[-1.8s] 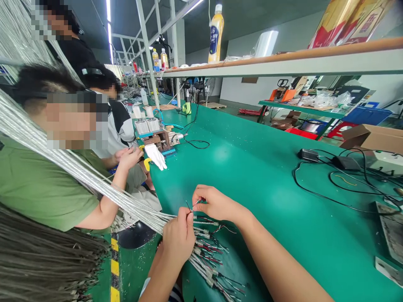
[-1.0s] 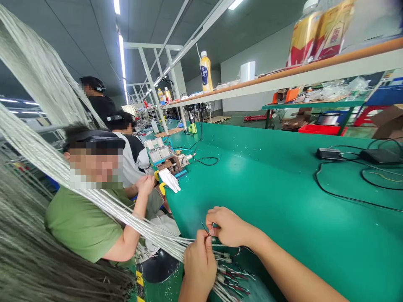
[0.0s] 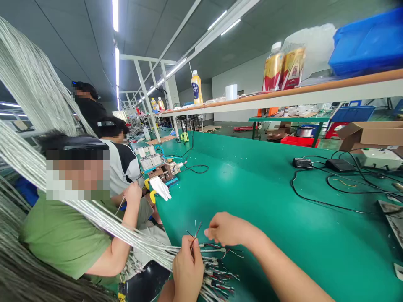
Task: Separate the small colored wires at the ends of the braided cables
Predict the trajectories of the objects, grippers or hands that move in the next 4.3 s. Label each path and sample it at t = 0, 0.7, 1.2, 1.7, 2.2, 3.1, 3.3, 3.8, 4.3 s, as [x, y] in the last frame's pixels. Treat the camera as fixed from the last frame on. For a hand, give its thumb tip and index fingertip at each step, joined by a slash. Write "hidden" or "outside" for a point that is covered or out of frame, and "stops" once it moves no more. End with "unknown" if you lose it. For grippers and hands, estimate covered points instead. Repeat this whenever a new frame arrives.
left hand: [194, 240]/[195, 246] [147, 177]/[144, 176] unknown

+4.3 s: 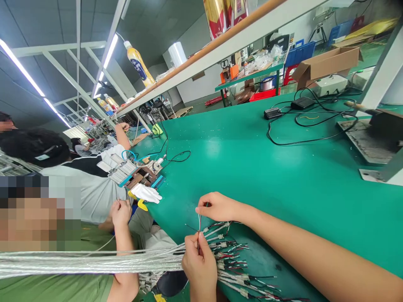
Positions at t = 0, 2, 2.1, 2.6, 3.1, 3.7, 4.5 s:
left hand: [200, 235]/[201, 240] [202, 237]/[199, 238] [202, 234]/[199, 237] [161, 208]/[161, 209] [120, 194]/[126, 202] [125, 195]/[131, 205] [136, 203]/[132, 212]
right hand: [197, 210]/[201, 215] [210, 218]/[206, 218] [208, 217]/[206, 217] [198, 232]/[208, 237] [199, 226]/[204, 231] [199, 224]/[200, 227] [199, 218]/[201, 223]

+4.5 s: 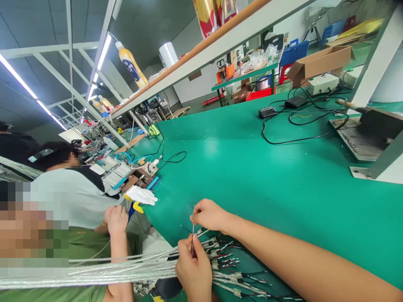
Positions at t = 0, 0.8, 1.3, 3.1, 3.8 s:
braided cable with colored wire ends: [193, 234] [193, 234] [182, 236] outside hidden
bundle of silver braided cables: [154, 268] [154, 268] [148, 266] [166, 263] [156, 258]
left hand: [130, 207]/[126, 216] [131, 205]/[131, 213] [126, 203]/[130, 206] [145, 286]/[148, 285] [169, 253]/[170, 246]
right hand: [193, 222]/[195, 226] [196, 201]/[195, 212] [206, 276]/[187, 240] [205, 273]/[183, 260] [176, 280]/[167, 250]

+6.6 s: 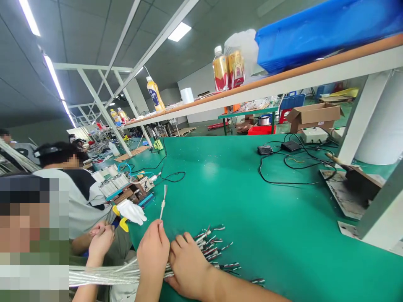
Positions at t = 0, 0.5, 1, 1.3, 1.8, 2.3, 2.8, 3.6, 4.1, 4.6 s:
bundle of silver braided cables: [123, 274] [111, 276] [102, 286] [117, 267] stops
braided cable with unspread wire tip: [163, 204] [171, 217] [156, 219] [157, 218] [158, 212] [147, 220] [158, 216] [157, 216] [154, 217] [150, 221]
braided cable with colored wire ends: hidden hidden hidden [192, 233] [182, 239] [161, 225] [160, 228] [159, 231] stops
left hand: [161, 225]/[161, 222] [160, 237]/[163, 239] [148, 241]/[151, 239] [149, 239]/[152, 238] [152, 237]/[151, 231] [150, 235]/[156, 231] [161, 229]/[162, 229] [158, 231]/[160, 237] stops
right hand: [164, 282]/[169, 253] [168, 267]/[172, 243] [175, 242]/[166, 236] [198, 234]/[196, 235] [174, 227]/[180, 229] [162, 218]/[164, 222] [160, 222]/[160, 226] [160, 225]/[160, 228] [158, 230]/[159, 231] [159, 228]/[163, 233]

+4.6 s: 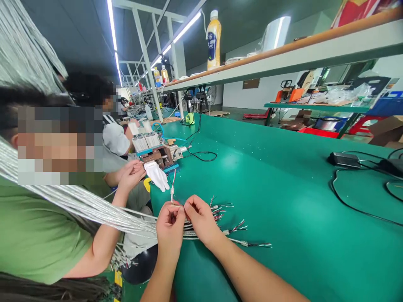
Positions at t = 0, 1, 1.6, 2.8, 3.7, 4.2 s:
braided cable with unspread wire tip: [173, 190] [171, 191] [158, 193] [168, 193] [167, 194] [171, 192]
braided cable with colored wire ends: [180, 206] [178, 205] [172, 208] [174, 208] stops
left hand: [182, 207]/[181, 212] [181, 206]/[179, 210] [170, 208]/[168, 210] [180, 205]/[179, 209] [178, 207]/[179, 210] [182, 206]/[180, 210]

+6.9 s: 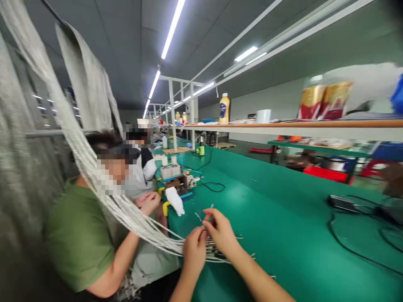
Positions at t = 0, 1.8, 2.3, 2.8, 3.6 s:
braided cable with colored wire ends: [203, 225] hidden hidden [212, 219] [212, 229]

